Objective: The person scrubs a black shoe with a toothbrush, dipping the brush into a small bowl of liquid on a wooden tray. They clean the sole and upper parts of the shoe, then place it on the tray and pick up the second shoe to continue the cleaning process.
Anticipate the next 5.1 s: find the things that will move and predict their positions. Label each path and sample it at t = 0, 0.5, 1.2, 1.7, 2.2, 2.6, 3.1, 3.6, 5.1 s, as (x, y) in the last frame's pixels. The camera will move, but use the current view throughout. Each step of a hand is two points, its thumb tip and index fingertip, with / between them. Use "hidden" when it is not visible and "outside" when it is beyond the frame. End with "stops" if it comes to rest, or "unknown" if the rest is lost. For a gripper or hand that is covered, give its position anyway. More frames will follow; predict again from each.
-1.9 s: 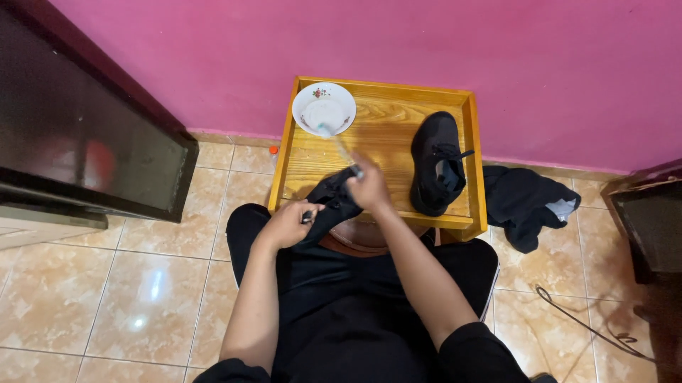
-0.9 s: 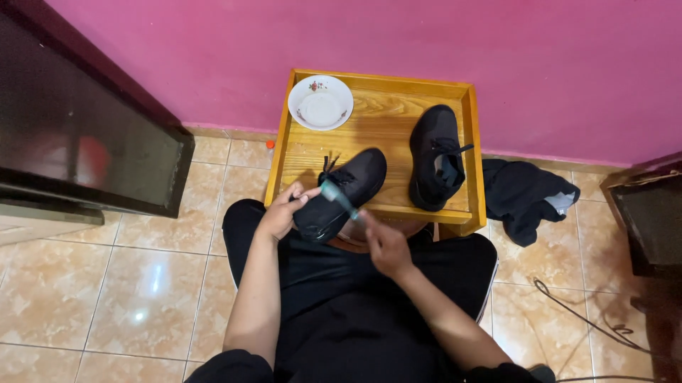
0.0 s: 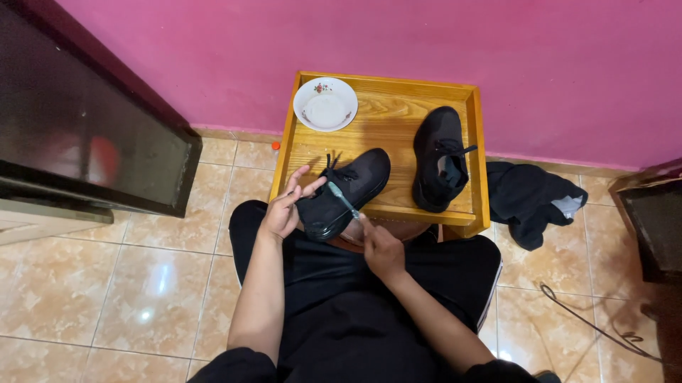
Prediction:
teal toothbrush: (351, 207) (361, 194) (352, 200) (347, 201) (355, 191) (346, 204) (355, 193) (354, 197) (355, 204)
right hand: (367, 232)/(358, 221) (378, 214)/(378, 221) (378, 212)/(368, 206) (378, 216)/(366, 210) (383, 206)/(367, 196) (375, 217)/(360, 209) (382, 212)/(365, 197) (379, 217)/(365, 206) (382, 225)/(370, 214)

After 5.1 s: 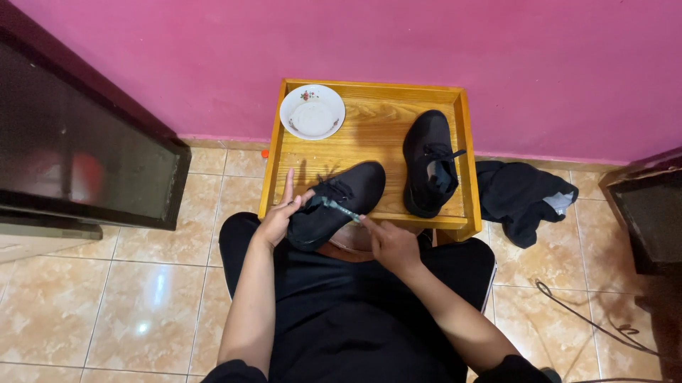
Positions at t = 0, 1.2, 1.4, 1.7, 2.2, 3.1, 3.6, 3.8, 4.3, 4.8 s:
teal toothbrush: (346, 212) (354, 210) (351, 212) (340, 225) (346, 219) (353, 215) (359, 216) (360, 216) (345, 223) (367, 218)
left hand: (298, 195)/(289, 171) (316, 213)/(318, 186) (313, 221)/(316, 191) (312, 222)/(316, 190) (313, 222)/(314, 189) (315, 219)/(318, 190) (316, 219)/(318, 191) (316, 219)/(318, 190) (318, 219)/(320, 191) (325, 217)/(321, 197)
right hand: (374, 232)/(361, 222) (377, 231)/(364, 216) (373, 235)/(361, 221) (364, 246)/(352, 234) (368, 242)/(358, 229) (373, 236)/(365, 228) (374, 232)/(367, 221) (371, 233)/(365, 219) (362, 238)/(355, 227) (381, 237)/(378, 222)

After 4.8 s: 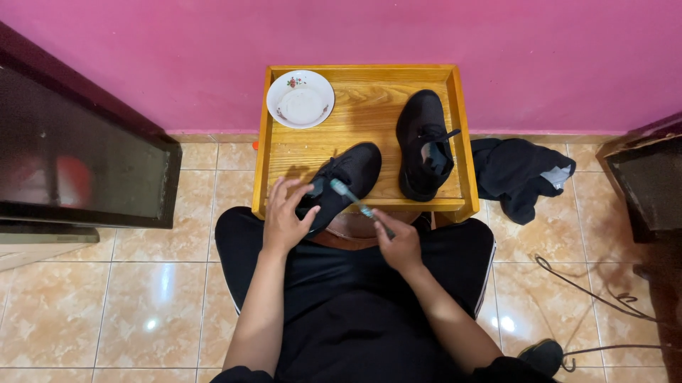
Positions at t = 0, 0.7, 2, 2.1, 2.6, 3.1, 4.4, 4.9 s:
teal toothbrush: (361, 206) (344, 209) (375, 194) (370, 199) (378, 194) (392, 190) (319, 115) (313, 112)
black lace-up shoe: (338, 187) (337, 187) (335, 185) (335, 185) (335, 181) (328, 191) (292, 199) (293, 192)
left hand: (318, 209)/(312, 189) (316, 212)/(309, 213) (313, 212)/(309, 209) (311, 212)/(306, 207) (359, 227)/(346, 223) (327, 203)/(340, 187) (280, 177)/(278, 178) (297, 181)/(281, 177)
right hand: (376, 225)/(372, 210) (361, 226)/(357, 212) (386, 214)/(384, 199) (383, 219)/(381, 203) (387, 215)/(387, 199) (399, 211)/(399, 196) (329, 129)/(322, 119) (326, 127)/(320, 117)

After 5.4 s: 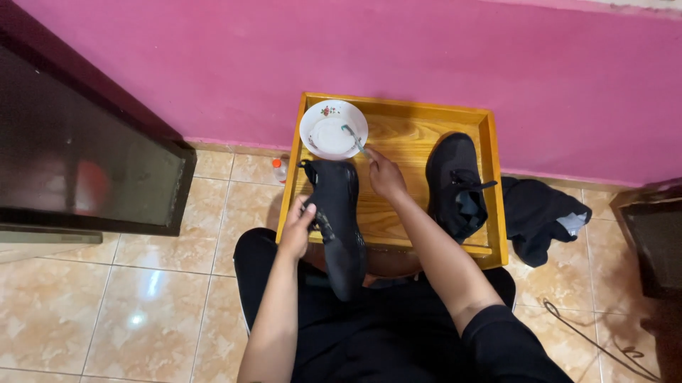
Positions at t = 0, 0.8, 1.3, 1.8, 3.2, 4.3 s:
teal toothbrush: (358, 143) (394, 190) (418, 207) (407, 221) (417, 218) (394, 225)
black lace-up shoe: (336, 224) (357, 219) (352, 219) (360, 225) stops
left hand: (314, 207)/(317, 200) (357, 206)/(336, 187) (342, 210)/(345, 193) (351, 220)/(352, 204) (353, 221)/(352, 199) (355, 228)/(356, 202)
right hand: (371, 162)/(363, 150) (404, 209)/(401, 194) (427, 234)/(425, 217) (419, 249)/(413, 251) (424, 247)/(419, 244) (412, 251)/(404, 252)

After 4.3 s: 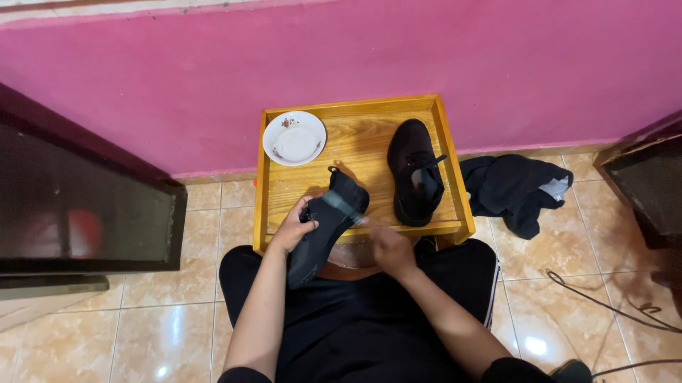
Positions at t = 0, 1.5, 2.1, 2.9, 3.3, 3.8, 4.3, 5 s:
teal toothbrush: (354, 215) (360, 219) (336, 244) (341, 226) (325, 242) (329, 229) (397, 220) (487, 255)
black lace-up shoe: (325, 226) (317, 226) (314, 224) (308, 229) (305, 229) (303, 229) (309, 229) (334, 197)
left hand: (320, 224)/(318, 201) (309, 220)/(303, 202) (305, 213)/(294, 196) (303, 219)/(294, 202) (302, 218)/(292, 204) (294, 218)/(286, 205) (300, 216)/(292, 208) (322, 195)/(329, 187)
right hand: (375, 236)/(368, 238) (381, 242)/(377, 248) (361, 262)/(363, 270) (364, 248)/(362, 250) (354, 256)/(353, 260) (357, 245)/(353, 248) (410, 241)/(405, 223) (482, 278)/(492, 261)

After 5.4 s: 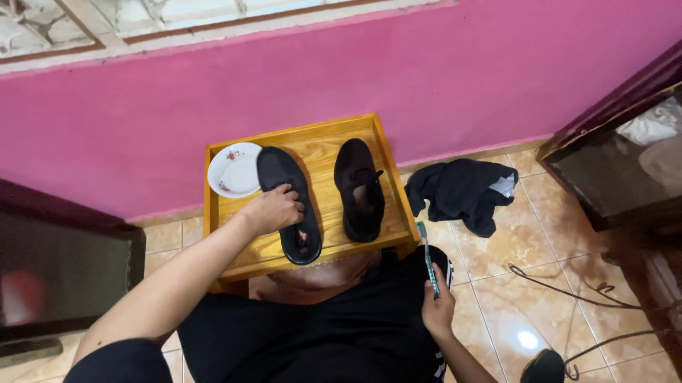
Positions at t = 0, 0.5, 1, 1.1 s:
black lace-up shoe: (290, 204) (319, 195) (321, 184) (322, 182)
left hand: (291, 215)/(295, 215) (319, 199)/(318, 199) (325, 178)/(328, 177) (326, 172)/(329, 171)

